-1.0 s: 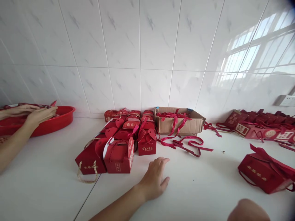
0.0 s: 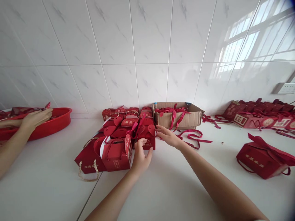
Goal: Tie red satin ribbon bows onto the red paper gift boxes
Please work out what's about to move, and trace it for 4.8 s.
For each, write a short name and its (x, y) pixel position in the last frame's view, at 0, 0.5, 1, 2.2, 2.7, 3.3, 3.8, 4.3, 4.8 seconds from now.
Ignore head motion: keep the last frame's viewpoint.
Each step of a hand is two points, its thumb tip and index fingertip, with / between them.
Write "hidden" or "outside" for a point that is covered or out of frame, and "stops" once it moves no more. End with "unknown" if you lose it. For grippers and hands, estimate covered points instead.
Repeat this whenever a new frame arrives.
red gift box with gold lettering and cord loop: (146, 137) (146, 139) (154, 146) (161, 156) (162, 159) (163, 162) stops
red satin ribbon: (194, 138) (194, 138) (194, 138) (196, 135) (184, 146) (182, 150) (190, 154) (195, 154) (194, 132)
left hand: (151, 146)/(147, 141) (159, 157)/(156, 164) (154, 149)/(144, 135) (159, 156)/(154, 139) (158, 159)/(161, 144) (160, 162)/(163, 151) (164, 147)/(167, 146) (160, 135)/(161, 139) (152, 146)/(160, 145)
right hand: (158, 132)/(155, 126) (150, 137)/(152, 127) (164, 138)/(163, 137) (182, 134)/(183, 135) (171, 139)/(172, 139) (170, 147)/(171, 143) (171, 146)/(170, 143) (167, 137)/(162, 137) (184, 117)/(182, 122)

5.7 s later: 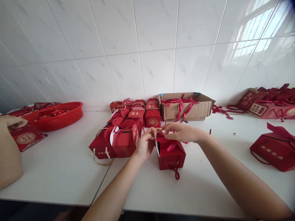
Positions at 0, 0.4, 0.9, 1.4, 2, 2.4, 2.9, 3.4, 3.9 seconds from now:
red gift box with gold lettering and cord loop: (171, 154) (171, 154) (171, 154) (172, 154) (171, 153) (171, 153) (167, 149) stops
red satin ribbon: (169, 144) (167, 147) (170, 147) (169, 146) (169, 146) (168, 146) (164, 142) (168, 133) (169, 131)
left hand: (154, 139)/(154, 136) (152, 136)/(155, 133) (162, 139)/(158, 143) (160, 139)/(159, 142) (153, 133)/(153, 138) (160, 135)/(158, 140) (155, 134)/(154, 138) (152, 141)/(152, 140) (161, 134)/(158, 135)
right hand: (167, 136)/(168, 139) (165, 137)/(165, 140) (167, 137)/(167, 139) (168, 137)/(169, 139) (170, 134)/(171, 137) (169, 136)/(171, 139) (180, 136)/(177, 133) (179, 140)/(177, 138) (184, 138)/(178, 136)

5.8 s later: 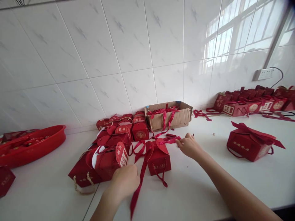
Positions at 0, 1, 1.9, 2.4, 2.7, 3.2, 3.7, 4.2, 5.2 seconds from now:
red gift box with gold lettering and cord loop: (158, 158) (159, 159) (153, 165) (154, 165) (152, 170) (150, 181) (150, 181) (151, 179) (156, 172)
red satin ribbon: (148, 153) (152, 145) (157, 133) (156, 130) (156, 131) (146, 119) (148, 121) (145, 130) (155, 158)
left hand: (136, 174)/(133, 180) (133, 135)/(132, 128) (129, 115)/(127, 126) (131, 108)/(129, 122) (134, 107)/(138, 118) (148, 113)/(148, 126) (149, 120)/(149, 128) (142, 122)/(144, 128) (121, 159)/(120, 162)
right hand: (175, 140)/(177, 148) (175, 129)/(171, 125) (161, 108)/(160, 113) (160, 108)/(157, 113) (160, 107)/(158, 111) (150, 115)/(147, 118) (148, 111)/(150, 120) (155, 126)/(144, 129) (187, 141)/(186, 135)

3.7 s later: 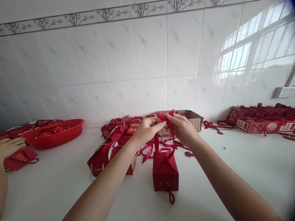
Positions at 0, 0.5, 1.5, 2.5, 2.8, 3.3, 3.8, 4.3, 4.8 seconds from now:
red gift box with gold lettering and cord loop: (165, 173) (165, 173) (166, 172) (166, 172) (166, 172) (167, 177) (170, 178) (169, 180) (168, 178)
red satin ribbon: (166, 123) (162, 130) (166, 157) (165, 159) (164, 160) (165, 165) (168, 159) (168, 161) (167, 163)
left hand: (166, 122)/(165, 129) (160, 123)/(160, 129) (136, 153)/(135, 156) (158, 159)/(148, 164) (156, 160)/(145, 165) (153, 179)/(153, 181) (162, 161)/(167, 162) (164, 164)/(173, 165) (160, 159)/(160, 161)
right hand: (167, 114)/(166, 122) (170, 128)/(160, 130) (198, 148)/(196, 142) (173, 157)/(180, 158) (176, 158)/(187, 158) (183, 162)/(186, 170) (166, 160)/(171, 165) (172, 167)/(176, 169) (176, 167)/(178, 168)

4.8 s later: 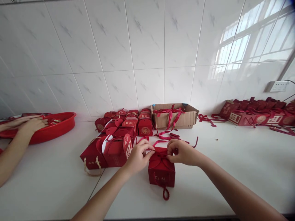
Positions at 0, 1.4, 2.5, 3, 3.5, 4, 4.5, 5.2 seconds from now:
red gift box with gold lettering and cord loop: (162, 169) (162, 167) hidden (270, 134) stops
red satin ribbon: (161, 155) (162, 153) hidden (275, 126) (275, 126) (275, 126) (275, 126) hidden
red gift box with double-happiness label: (118, 151) (118, 151) (118, 151) (120, 145) (134, 155) (146, 159) stops
left hand: (155, 151)/(155, 153) (153, 149)/(147, 154) (144, 156)/(144, 154) (130, 144)/(119, 134) (133, 155)/(136, 152) (135, 156)/(129, 157) (121, 152)/(121, 137) (137, 138)/(139, 136)
right hand: (170, 158)/(172, 159) (178, 165)/(180, 165) unknown

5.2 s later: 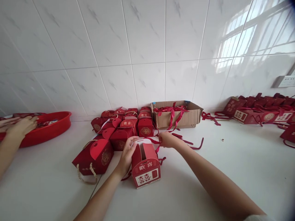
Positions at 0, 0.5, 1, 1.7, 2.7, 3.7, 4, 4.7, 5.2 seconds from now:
red gift box with double-happiness label: (146, 166) (146, 166) (144, 161) (144, 161) (142, 161) (142, 160) (143, 163) (147, 168) (149, 170)
red satin ribbon: (156, 142) (173, 119) hidden (170, 211) (160, 195) hidden hidden (156, 165) (155, 167)
left hand: (136, 141)/(138, 139) (140, 150)/(136, 140) (138, 153)/(144, 148) (141, 152)/(143, 150) (140, 149)/(142, 149) (136, 143)/(136, 140) (139, 144)/(138, 141) (144, 149)/(140, 145) (145, 150)/(143, 146)
right hand: (159, 146)/(160, 144) (208, 96)/(212, 97) (216, 106)/(212, 105) (155, 154)/(159, 148) (148, 152)/(155, 150) (170, 129)/(169, 131) (188, 124)/(188, 130) (144, 146)/(146, 149) (144, 147)/(145, 151)

